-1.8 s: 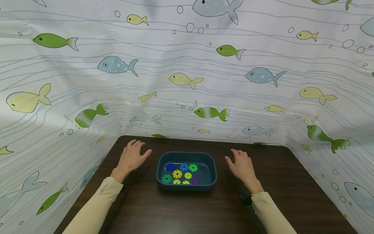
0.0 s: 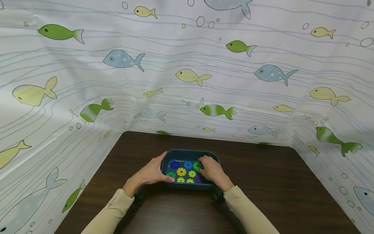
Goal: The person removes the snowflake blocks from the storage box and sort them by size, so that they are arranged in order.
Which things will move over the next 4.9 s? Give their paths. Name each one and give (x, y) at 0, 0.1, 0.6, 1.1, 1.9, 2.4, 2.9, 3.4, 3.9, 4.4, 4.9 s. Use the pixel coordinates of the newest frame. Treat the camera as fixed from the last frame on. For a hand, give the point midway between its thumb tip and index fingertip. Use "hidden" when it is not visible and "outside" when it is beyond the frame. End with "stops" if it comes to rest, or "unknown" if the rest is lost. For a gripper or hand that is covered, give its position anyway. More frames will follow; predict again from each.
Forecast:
bright green snowflake block: (197, 166) (197, 166) (197, 166) (197, 166) (198, 167) (200, 164) (206, 163) (218, 165) (226, 167) (226, 172) (225, 176)
right hand: (195, 167) (194, 168) (194, 168) (195, 169) (194, 169) (195, 166) (203, 166) (215, 168) (223, 170) (223, 175) (222, 179)

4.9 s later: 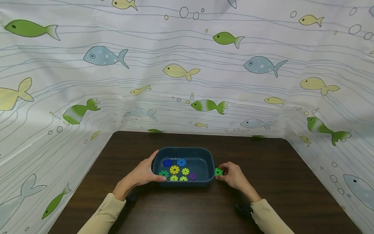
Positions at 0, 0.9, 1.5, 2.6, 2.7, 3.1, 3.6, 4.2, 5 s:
right hand: (215, 175) (215, 175) (216, 162) (185, 164) (182, 166) (175, 170) (170, 171) stops

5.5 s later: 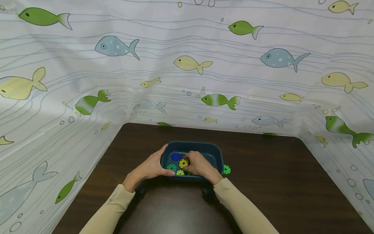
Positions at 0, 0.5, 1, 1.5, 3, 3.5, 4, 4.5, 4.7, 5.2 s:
yellow snowflake block: (183, 164) (187, 161) (197, 161) (208, 161) (237, 167) (237, 170) stops
right hand: (179, 166) (182, 164) (192, 164) (204, 165) (235, 169) (234, 172) (234, 169) (221, 160) (212, 160) (195, 161)

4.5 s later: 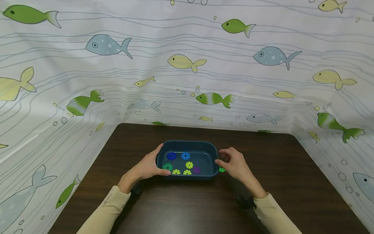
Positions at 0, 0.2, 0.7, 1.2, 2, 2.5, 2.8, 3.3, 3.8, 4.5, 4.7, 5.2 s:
light blue snowflake block: (186, 156) (186, 156) (186, 156) (186, 156) (185, 156) (185, 156) (184, 155) (184, 156) (185, 156) (192, 153) (197, 153) (209, 154)
right hand: (216, 158) (207, 158) (191, 160) (184, 159) (182, 159) (181, 158) (181, 157) (181, 157) (181, 157) (189, 155) (193, 155) (207, 156)

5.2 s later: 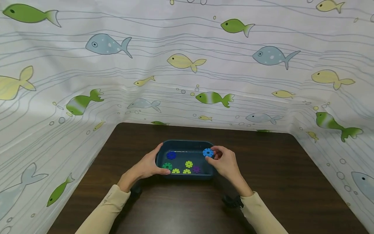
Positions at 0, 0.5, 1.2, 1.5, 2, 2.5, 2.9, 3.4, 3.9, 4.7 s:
light blue snowflake block: (208, 153) (222, 157) (240, 163) (241, 165) stops
right hand: (206, 156) (221, 159) (238, 165) (239, 168) (240, 169) (240, 170) (239, 163) (206, 158) (175, 163) (163, 166)

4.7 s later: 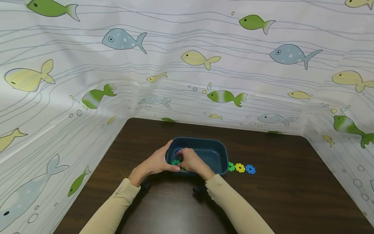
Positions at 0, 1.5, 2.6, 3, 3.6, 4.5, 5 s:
teal green snowflake block: (176, 164) (175, 163) (176, 163) (185, 159) (211, 156) (245, 161) (258, 165)
right hand: (172, 163) (172, 164) (172, 164) (180, 162) (207, 159) (243, 164) (255, 167)

